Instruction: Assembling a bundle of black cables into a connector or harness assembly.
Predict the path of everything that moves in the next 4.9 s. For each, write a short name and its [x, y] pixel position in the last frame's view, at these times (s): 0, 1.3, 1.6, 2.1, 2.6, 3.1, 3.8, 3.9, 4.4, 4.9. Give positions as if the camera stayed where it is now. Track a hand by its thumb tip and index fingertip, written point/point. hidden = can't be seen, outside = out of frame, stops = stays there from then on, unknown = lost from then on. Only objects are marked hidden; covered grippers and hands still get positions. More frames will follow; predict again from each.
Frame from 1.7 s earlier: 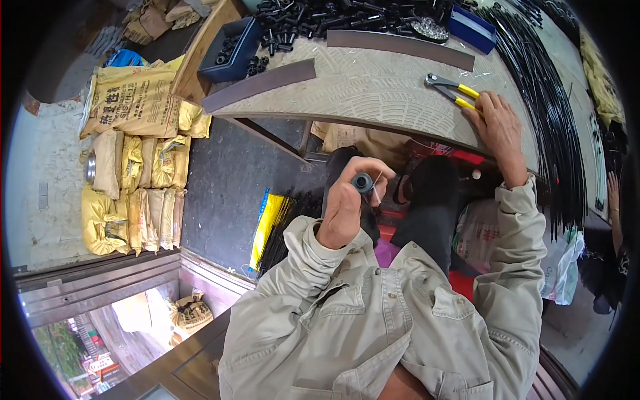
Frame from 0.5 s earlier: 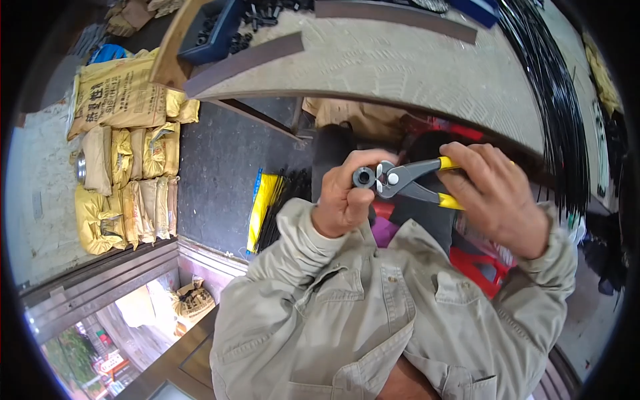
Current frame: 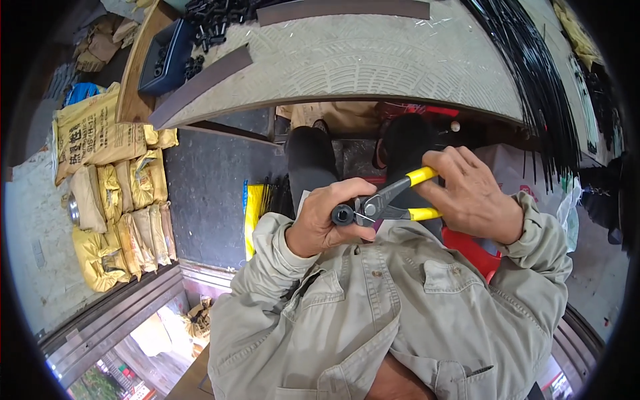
yellow-handled end-cutting pliers: [402, 197] [406, 182] [384, 182] outside outside [390, 66] [415, 134] [422, 148] [360, 141] [377, 168]
black rib bundle with plastic hub: [343, 215] [352, 195] [333, 179] [348, 172] [326, 154] [327, 140] [338, 182] [334, 186] [288, 178] [301, 181]
left hand: [376, 241]/[369, 186] [387, 222]/[375, 167] [339, 198]/[351, 151] [351, 179]/[368, 149] [321, 163]/[347, 135] [309, 147]/[345, 130] [333, 205]/[356, 165] [327, 209]/[349, 167] [266, 188]/[314, 164] [286, 194]/[326, 162]
right hand: [437, 207]/[426, 185] [436, 191]/[422, 161] [387, 192]/[389, 183] outside outside [353, 127]/[352, 125] [355, 184]/[361, 169] [348, 187]/[358, 172] [346, 167]/[337, 151] [410, 169]/[390, 140]

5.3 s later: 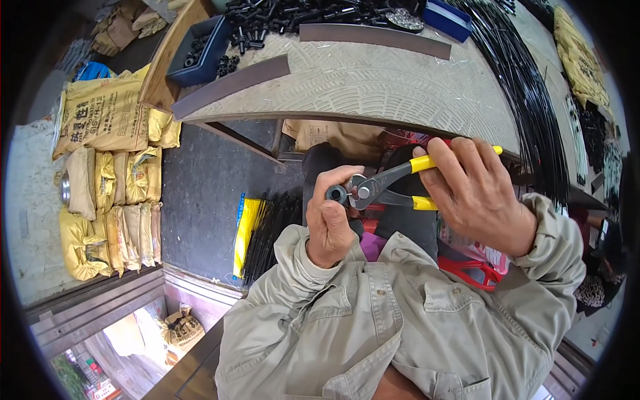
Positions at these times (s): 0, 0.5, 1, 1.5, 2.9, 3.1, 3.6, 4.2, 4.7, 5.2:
yellow-handled end-cutting pliers: [408, 186] [415, 202] [431, 204] [448, 97] [463, 83] stops
black rib bundle with plastic hub: [336, 195] [341, 197] [353, 204] [170, 242] hidden hidden hidden hidden hidden hidden
left hand: [328, 204]/[354, 170] [329, 203]/[367, 178] [339, 208]/[377, 190] [107, 284]/[113, 223] [343, 156]/[347, 159] [355, 157]/[358, 160] [364, 160]/[367, 163] [376, 159]/[379, 162] [378, 160]/[380, 163] [361, 160]/[364, 163]
right hand: [448, 183]/[433, 150] [442, 218]/[422, 205] [463, 223]/[446, 216] [458, 111]/[458, 92] [488, 96]/[508, 78] [489, 98]/[508, 80] [494, 98]/[511, 80] [487, 90]/[510, 79] [489, 92]/[512, 82] [485, 95]/[512, 82]

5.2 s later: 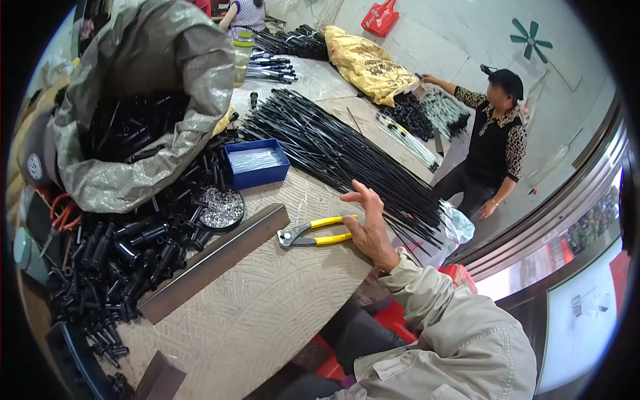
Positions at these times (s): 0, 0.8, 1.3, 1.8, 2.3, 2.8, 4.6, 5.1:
bunch of thin black ribs: hidden hidden hidden hidden [379, 139] [370, 146] [429, 27] [367, 104]
left hand: [262, 325]/[263, 322] [284, 393]/[251, 397] [288, 376]/[278, 369] [281, 371]/[276, 370] [279, 373]/[277, 372] [278, 372]/[276, 371] [282, 367]/[278, 366] [293, 368]/[288, 367]
right hand: [340, 221]/[355, 184] [348, 200]/[365, 171] [372, 144]/[373, 143] [363, 152]/[362, 151] [373, 143]/[377, 139] [372, 146]/[371, 145] [427, 26]/[429, 32] [357, 132]/[352, 137]

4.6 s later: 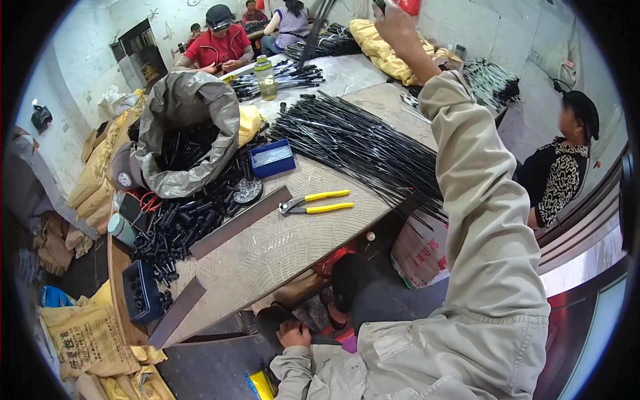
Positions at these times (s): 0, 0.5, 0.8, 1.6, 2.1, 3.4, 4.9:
bunch of thin black ribs: [378, 6] [334, 99] [285, 81] [325, 173] [301, 143] [234, 216] [254, 276]
left hand: [305, 325]/[302, 324] [304, 322]/[301, 320] [351, 302]/[353, 292] [279, 130]/[319, 141] [301, 154]/[308, 159] [207, 193]/[214, 166] [244, 275]/[220, 256]
right hand: [372, 7]/[383, 10] [328, 123]/[329, 127] [320, 99]/[322, 93] [350, 205]/[343, 216] [334, 186]/[335, 189] [472, 152]/[463, 159] [301, 297]/[292, 303]

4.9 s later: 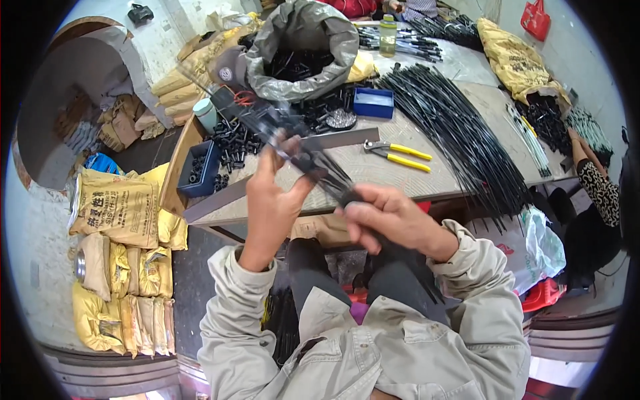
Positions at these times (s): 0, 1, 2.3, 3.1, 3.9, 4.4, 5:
bunch of thin black ribs: [322, 172] [307, 185] [331, 199] [328, 190] [327, 204] stops
left hand: [313, 168]/[300, 144] [303, 139]/[315, 112] [324, 210]/[343, 178] [341, 219]/[339, 179] [341, 221]/[336, 177] [330, 206]/[336, 176] [321, 200]/[336, 176]
right hand: [353, 208]/[342, 213] [327, 238]/[319, 238] [378, 97]/[379, 99] [378, 106]/[376, 106] [360, 131]/[350, 128] [356, 127]/[347, 125] [355, 128]/[348, 126]

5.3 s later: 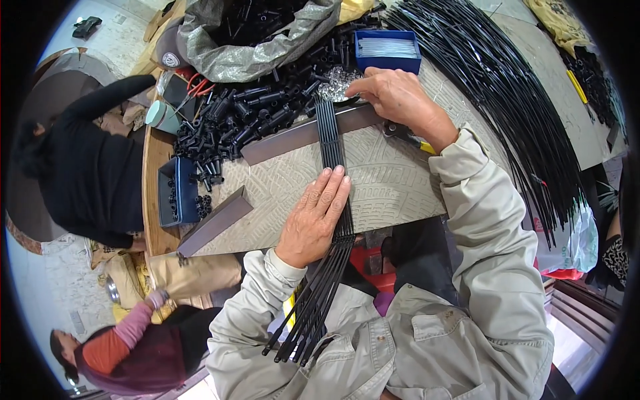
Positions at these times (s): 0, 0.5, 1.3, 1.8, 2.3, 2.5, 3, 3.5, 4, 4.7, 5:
bunch of thin black ribs: [342, 221] [345, 217] [340, 224] [340, 223] [344, 225] [344, 226] [343, 225] [342, 224] [342, 224] [344, 222] [348, 240]
right hand: [365, 94]/[354, 90] [372, 91]/[358, 88] [365, 93]/[347, 91] [362, 90]/[353, 89] [363, 90]/[353, 89] [362, 90]/[352, 88] [352, 91]/[346, 89] [351, 94]/[344, 93] [359, 92]/[357, 89] [385, 45]/[383, 42] [394, 39]/[388, 41]

